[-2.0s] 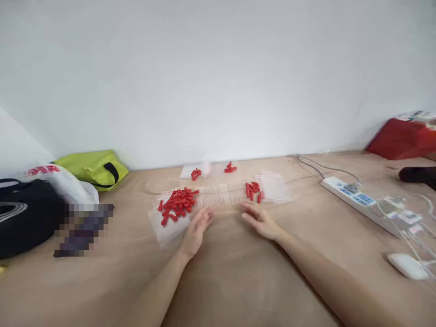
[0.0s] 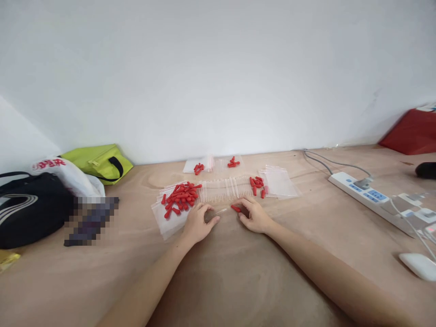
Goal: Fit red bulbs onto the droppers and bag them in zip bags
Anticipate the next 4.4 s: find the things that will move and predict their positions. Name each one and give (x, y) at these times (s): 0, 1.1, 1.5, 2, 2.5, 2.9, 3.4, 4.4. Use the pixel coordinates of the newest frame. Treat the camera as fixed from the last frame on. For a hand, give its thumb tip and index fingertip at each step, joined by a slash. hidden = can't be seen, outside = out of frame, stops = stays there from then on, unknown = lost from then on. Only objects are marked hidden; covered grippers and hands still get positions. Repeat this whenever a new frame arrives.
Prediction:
clear glass dropper tube: (222, 211) (224, 213) (225, 214) (226, 216) (226, 218) (227, 219) (227, 219) (228, 215)
left hand: (217, 218)/(214, 213) (221, 215)/(221, 216) (222, 215)/(222, 218) (224, 217)/(224, 220) (225, 218)/(224, 223) (226, 218)/(225, 224) (227, 219)/(226, 225) (222, 217)/(222, 219)
right hand: (242, 215)/(233, 208) (235, 213)/(231, 214) (233, 216)/(228, 214) (233, 217)/(230, 217) (231, 221)/(232, 220) (230, 220)/(231, 220) (229, 221)/(231, 221) (235, 217)/(239, 218)

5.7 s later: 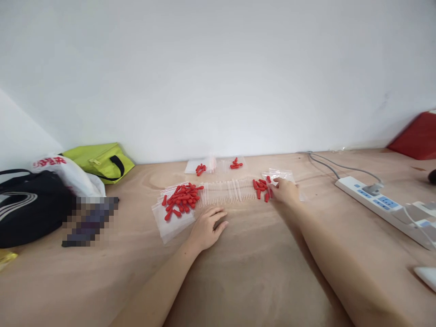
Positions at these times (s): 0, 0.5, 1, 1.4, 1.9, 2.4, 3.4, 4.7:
red rubber bulb: hidden hidden (264, 185) (243, 212) (242, 213) (243, 212) (241, 214) (242, 220)
clear glass dropper tube: hidden hidden hidden (230, 193) (230, 203) (229, 215) (233, 215) (233, 221)
left hand: (226, 222)/(229, 215) (226, 221)/(229, 215) (222, 215)/(223, 211) (233, 193)/(229, 192) (236, 185)/(232, 186) (220, 219)/(218, 222) (228, 216)/(228, 217) (230, 221)/(232, 223)
right hand: (270, 184)/(273, 181) (262, 188)/(261, 188) (260, 185)/(257, 186) (245, 215)/(240, 208) (245, 214)/(242, 214) (246, 213)/(240, 210) (243, 216)/(237, 214) (239, 222)/(241, 223)

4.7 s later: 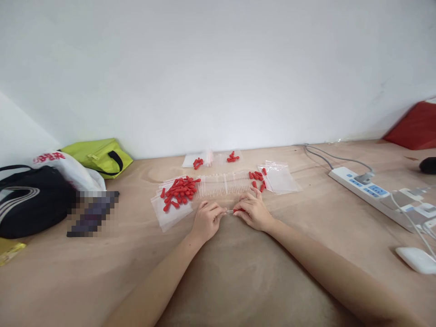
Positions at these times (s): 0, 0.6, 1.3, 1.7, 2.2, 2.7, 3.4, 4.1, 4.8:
red rubber bulb: (236, 211) (235, 211) (237, 209) (236, 211) (235, 211) (245, 178) (264, 172) stops
clear glass dropper tube: (228, 212) (227, 212) (228, 210) (227, 211) (227, 211) (243, 196) (267, 184) stops
clear glass dropper tube: hidden hidden hidden hidden hidden hidden hidden (225, 184) (227, 202)
left hand: (225, 212)/(228, 213) (226, 212)/(229, 214) (225, 212)/(227, 208) (223, 210)/(227, 211) (223, 211)/(225, 214) (231, 216)/(231, 202) (229, 215)/(230, 204) (228, 181)/(222, 183) (222, 202)/(221, 204)
right hand: (234, 212)/(236, 213) (232, 213)/(234, 214) (234, 211)/(235, 211) (233, 213)/(233, 212) (233, 211)/(232, 212) (244, 184)/(242, 174) (259, 174)/(261, 172) (242, 203)/(236, 201) (240, 205)/(237, 203)

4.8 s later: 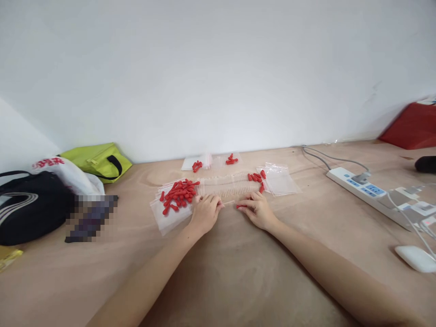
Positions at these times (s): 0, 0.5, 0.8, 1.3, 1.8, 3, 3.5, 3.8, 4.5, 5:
red rubber bulb: (240, 206) (238, 210) (238, 208) (237, 212) (237, 213) (236, 209) (235, 212) (237, 200) (264, 175) hidden
clear glass dropper tube: (227, 204) (228, 211) (228, 209) (230, 213) (229, 214) (228, 211) (228, 214) (228, 206) (272, 188) hidden
left hand: (222, 204)/(220, 207) (224, 212)/(222, 212) (224, 211)/(222, 213) (225, 212)/(226, 216) (224, 213)/(226, 216) (226, 212)/(226, 214) (226, 214)/(227, 217) (230, 217)/(229, 207) (227, 216)/(228, 210) (227, 216)/(228, 211)
right hand: (240, 207)/(236, 206) (238, 210)/(234, 208) (238, 209)/(235, 208) (236, 214)/(234, 213) (235, 216)/(235, 216) (234, 213)/(232, 211) (233, 214)/(232, 214) (236, 204)/(234, 194) (268, 172)/(271, 170) (261, 191)/(258, 194)

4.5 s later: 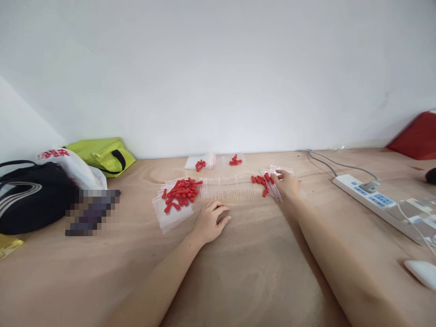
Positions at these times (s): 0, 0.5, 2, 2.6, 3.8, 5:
red rubber bulb: (265, 193) (264, 192) (245, 208) (243, 210) (241, 210) (240, 217)
clear glass dropper tube: hidden hidden (204, 184) (230, 211) (232, 209) (233, 217)
left hand: (229, 217)/(230, 211) (229, 217)/(230, 212) (206, 184)/(196, 185) (222, 214)/(220, 217) (225, 210)/(227, 212) (228, 217)/(230, 219)
right hand: (273, 175)/(275, 172) (264, 193)/(261, 196) (241, 211)/(240, 208) (243, 211)/(240, 210) (241, 211)/(236, 210) (238, 220)/(237, 219)

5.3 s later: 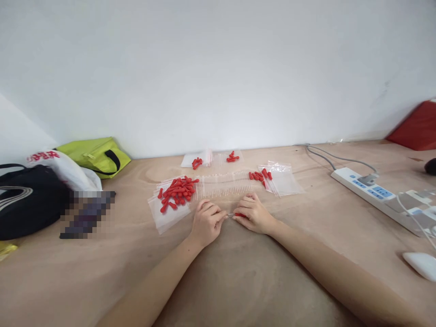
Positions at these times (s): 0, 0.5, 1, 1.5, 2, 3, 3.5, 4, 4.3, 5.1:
red rubber bulb: (237, 215) (235, 215) (237, 209) (238, 208) (260, 175) hidden hidden hidden hidden hidden
clear glass dropper tube: (230, 215) (228, 216) (228, 210) (227, 210) (259, 193) hidden hidden hidden hidden hidden
red rubber bulb: hidden hidden hidden hidden hidden (258, 176) (241, 204) (242, 204) (242, 203) (237, 208)
clear glass dropper tube: hidden hidden hidden hidden hidden hidden (204, 185) (205, 183) (222, 205) (226, 209)
left hand: (226, 215)/(229, 217) (226, 214)/(229, 217) (225, 211)/(227, 212) (225, 211)/(226, 211) (225, 209)/(226, 207) (219, 207)/(221, 207) (207, 185)/(199, 187) (205, 183)/(201, 186) (214, 206)/(212, 209) (220, 209)/(217, 212)
right hand: (234, 218)/(234, 217) (230, 218)/(232, 217) (234, 216)/(232, 208) (236, 213)/(232, 208) (260, 172)/(256, 169) (259, 175)/(257, 177) (244, 209)/(240, 204) (241, 204)/(239, 204) (242, 204)/(239, 204) (236, 210)/(234, 211)

